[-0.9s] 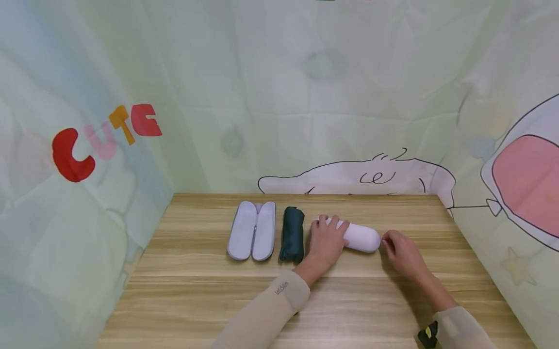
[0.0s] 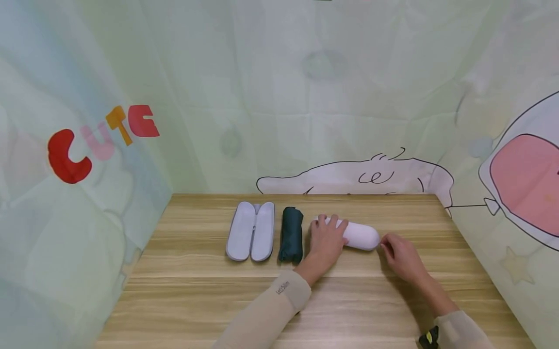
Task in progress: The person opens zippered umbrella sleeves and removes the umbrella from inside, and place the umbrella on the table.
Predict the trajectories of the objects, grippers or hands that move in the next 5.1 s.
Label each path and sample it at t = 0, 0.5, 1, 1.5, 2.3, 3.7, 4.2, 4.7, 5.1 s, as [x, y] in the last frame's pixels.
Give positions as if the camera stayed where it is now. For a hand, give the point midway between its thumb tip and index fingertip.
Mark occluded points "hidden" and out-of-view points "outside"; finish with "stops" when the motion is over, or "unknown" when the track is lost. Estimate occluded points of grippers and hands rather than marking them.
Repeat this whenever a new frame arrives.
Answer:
left hand: [336, 230] [336, 230] [336, 229] [334, 227] [322, 225] stops
right hand: [370, 244] [369, 247] [367, 249] [369, 242] [368, 238] [359, 243] [357, 243] [353, 244] [352, 243]

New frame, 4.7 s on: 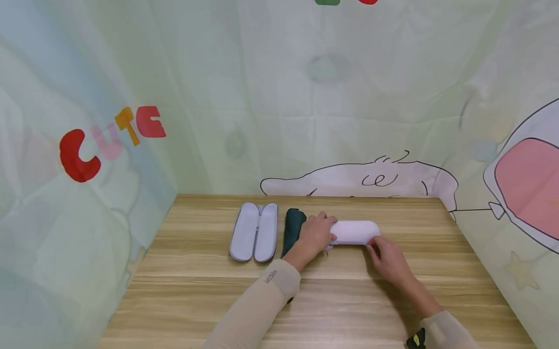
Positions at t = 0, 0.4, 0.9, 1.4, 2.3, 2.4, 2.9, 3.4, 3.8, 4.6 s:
right hand: [356, 246] [354, 245] [353, 246] [349, 246] [343, 247] [343, 247] [340, 247] [337, 247] [334, 247] [337, 244]

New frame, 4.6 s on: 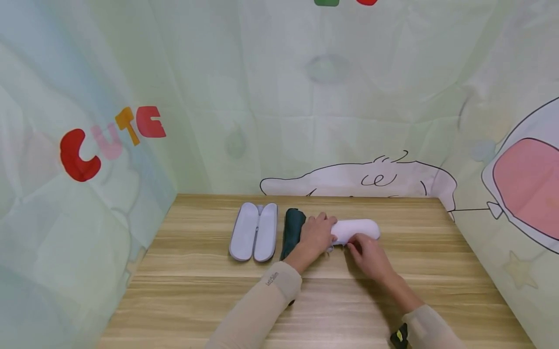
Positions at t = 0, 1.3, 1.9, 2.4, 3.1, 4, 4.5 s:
left hand: [325, 228] [325, 228] [319, 225] [326, 236] [331, 232] [336, 225] [337, 224]
right hand: [337, 243] [354, 227] [358, 219] [358, 219] [358, 229] [347, 250] [345, 250]

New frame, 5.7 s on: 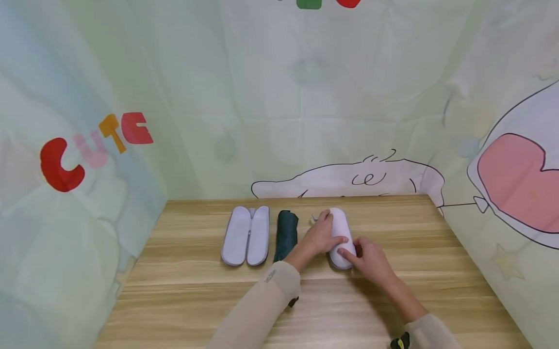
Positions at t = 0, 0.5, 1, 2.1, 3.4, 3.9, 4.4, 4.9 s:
pale pink zippered umbrella case: [341, 238] [340, 238] [340, 238] [340, 237] [335, 235] [332, 236] stops
left hand: [328, 224] [328, 224] [329, 223] [328, 223] [322, 219] [315, 218] [310, 217] [305, 216]
right hand: [334, 248] [333, 248] [334, 248] [333, 245] [333, 227] [332, 228] stops

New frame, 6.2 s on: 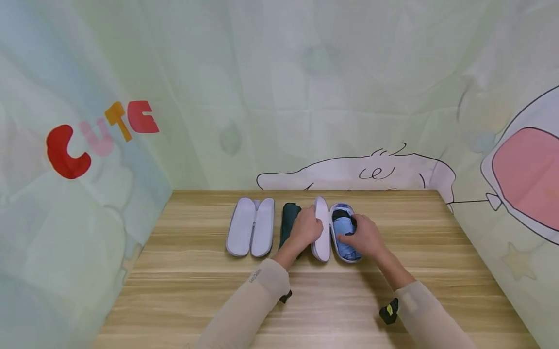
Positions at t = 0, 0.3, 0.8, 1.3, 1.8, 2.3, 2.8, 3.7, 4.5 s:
light blue folded umbrella: [346, 233] [346, 233] [346, 232] [345, 231] [345, 229] [350, 227] [356, 224] [367, 222] [376, 228]
right hand: [334, 225] [334, 224] [334, 222] [334, 220] [333, 218] [339, 216] [345, 214] [356, 213] [364, 218]

